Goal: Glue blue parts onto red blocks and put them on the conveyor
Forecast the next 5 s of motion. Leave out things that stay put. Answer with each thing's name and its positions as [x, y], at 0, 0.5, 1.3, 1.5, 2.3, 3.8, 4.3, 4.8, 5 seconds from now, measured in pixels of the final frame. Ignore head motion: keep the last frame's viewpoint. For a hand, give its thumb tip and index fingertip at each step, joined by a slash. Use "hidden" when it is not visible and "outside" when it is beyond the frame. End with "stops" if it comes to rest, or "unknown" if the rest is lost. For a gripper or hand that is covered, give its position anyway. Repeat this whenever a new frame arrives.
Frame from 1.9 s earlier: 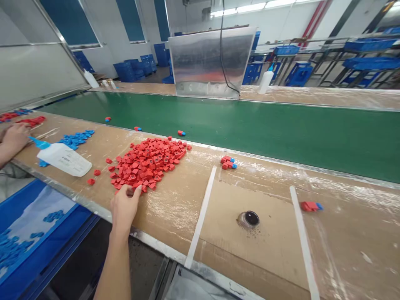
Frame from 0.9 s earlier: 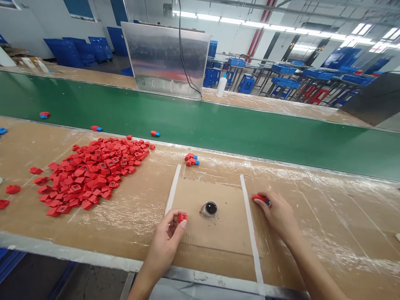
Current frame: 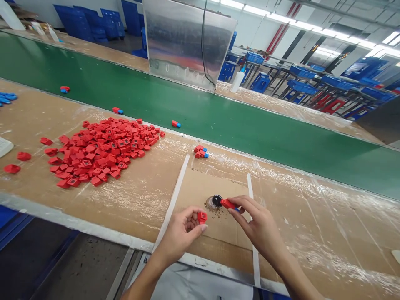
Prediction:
red block: [202, 217] [203, 220] [203, 223] [204, 223] [202, 228] hidden hidden hidden hidden
red piece with blue tip: [229, 204] [227, 205] [213, 220] [213, 221] [208, 230] hidden hidden hidden hidden
red block: hidden hidden hidden hidden hidden [83, 187] [130, 198] [178, 199] [192, 207]
red piece with blue tip: [176, 124] [176, 124] [176, 124] [176, 124] [176, 124] [176, 124] [223, 123] [281, 191] [293, 228]
left hand: [206, 225]/[206, 217] [208, 227]/[207, 222] [207, 230]/[212, 220] [207, 231]/[213, 221] [202, 234]/[208, 235] [98, 182]/[90, 185] [138, 197]/[136, 197] [181, 201]/[185, 201] [198, 210]/[200, 209]
right hand: [231, 208]/[227, 203] [230, 208]/[225, 204] [218, 224]/[214, 216] [217, 225]/[212, 218] [213, 231]/[205, 232] unknown

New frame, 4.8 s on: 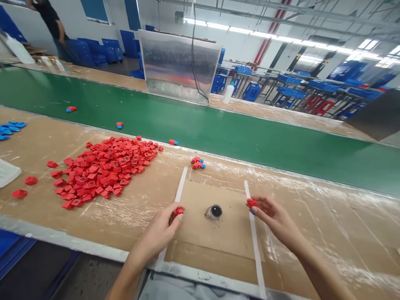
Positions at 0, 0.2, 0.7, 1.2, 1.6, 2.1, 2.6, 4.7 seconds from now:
red block: [179, 212] [193, 220] [204, 230] [205, 233] [206, 236] [206, 240] [206, 242] hidden
red piece with blue tip: [252, 205] [265, 232] [232, 226] [217, 221] [212, 222] [206, 236] [208, 246] hidden
left hand: [181, 215]/[186, 214] [198, 222]/[200, 221] [208, 236]/[211, 230] [210, 241]/[212, 236] [211, 245]/[213, 237] [210, 250]/[214, 245] [211, 252]/[215, 248] [113, 203]/[108, 202]
right hand: [253, 205]/[250, 199] [260, 225]/[255, 216] [237, 220]/[230, 212] [230, 219]/[223, 213] [229, 219]/[223, 213] [224, 237]/[218, 228] [220, 247]/[214, 239] [252, 170]/[252, 165]

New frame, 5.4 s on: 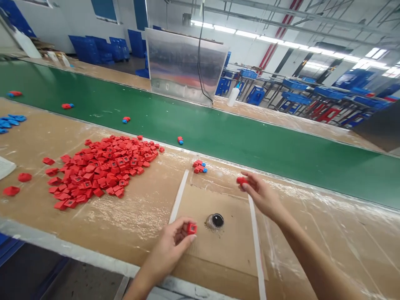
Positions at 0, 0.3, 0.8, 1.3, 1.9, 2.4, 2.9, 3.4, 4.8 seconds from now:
red block: [192, 228] [215, 246] [215, 250] [215, 251] [214, 253] [214, 254] [213, 258] [214, 261] hidden
red piece with blue tip: [242, 181] [238, 239] [221, 242] [214, 241] [206, 245] [210, 267] [212, 270] [216, 275] hidden
left hand: [194, 234]/[196, 228] [219, 256]/[220, 251] [221, 261]/[221, 255] [221, 263]/[221, 256] [219, 266]/[220, 256] [221, 266]/[224, 257] [219, 269]/[223, 265] [218, 271]/[223, 273] [126, 196]/[117, 202]
right hand: [243, 182]/[240, 174] [240, 230]/[234, 220] [231, 230]/[228, 223] [230, 231]/[226, 226] [232, 230]/[227, 225] [229, 259]/[221, 249] [227, 266]/[220, 264] [227, 269]/[219, 271] [284, 196]/[283, 191]

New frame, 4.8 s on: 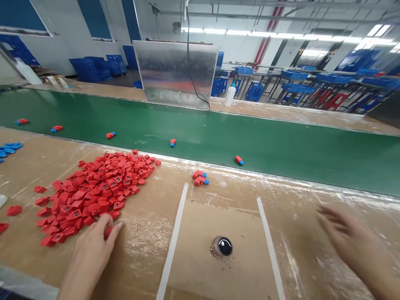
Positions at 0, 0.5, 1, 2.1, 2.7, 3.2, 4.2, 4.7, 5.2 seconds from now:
red block: [109, 229] [134, 265] [199, 256] [212, 282] [213, 290] [215, 296] outside hidden hidden
red piece with blue tip: [239, 160] [247, 167] [271, 293] outside outside outside outside hidden hidden
red block: hidden hidden hidden hidden hidden hidden hidden [112, 220] [111, 230]
left hand: [120, 223]/[110, 232] [134, 261]/[120, 283] [205, 266]/[207, 248] [218, 297]/[215, 281] outside/[221, 288] outside/[226, 292] outside/[203, 259] [119, 222]/[117, 223] [124, 225]/[112, 234]
right hand: [303, 206]/[300, 200] [245, 166]/[246, 164] [265, 251]/[251, 236] [242, 262]/[234, 256] [237, 294]/[227, 277] outside/[220, 293] outside unknown

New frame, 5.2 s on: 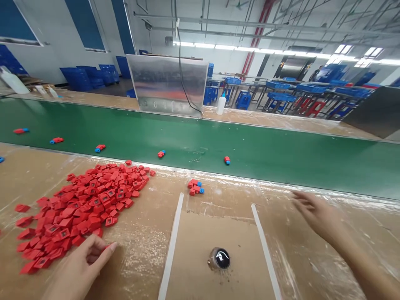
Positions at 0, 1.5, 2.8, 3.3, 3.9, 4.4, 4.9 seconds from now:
red block: [105, 249] hidden outside outside outside outside outside
red piece with blue tip: [227, 160] outside outside outside outside outside outside
left hand: [119, 242]/[106, 254] [155, 285]/[157, 292] outside/[218, 299] outside outside outside outside
right hand: [272, 186]/[269, 181] [312, 291]/[295, 263] [245, 273]/[238, 258] [242, 274]/[235, 266] [244, 273]/[236, 263] outside/[231, 291] outside

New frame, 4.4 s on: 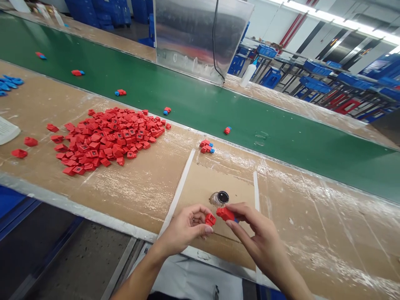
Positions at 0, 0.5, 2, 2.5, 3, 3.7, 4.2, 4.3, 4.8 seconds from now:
red piece with blue tip: [226, 215] [220, 222] hidden hidden hidden hidden hidden hidden hidden
red block: hidden hidden [112, 163] [131, 165] [137, 176] [183, 192] [202, 206] [204, 209] [205, 215]
red piece with blue tip: [227, 130] [227, 130] [227, 130] [227, 130] [251, 138] [299, 155] [251, 198] [247, 199] [236, 200]
left hand: [216, 229]/[213, 219] [215, 230]/[214, 223] [114, 165]/[113, 165] [136, 164]/[131, 162] [140, 178]/[142, 172] [188, 197]/[188, 194] [206, 211]/[208, 207] [206, 213]/[210, 211] [209, 222]/[210, 222]
right hand: [230, 219]/[226, 209] [222, 227]/[217, 222] unknown

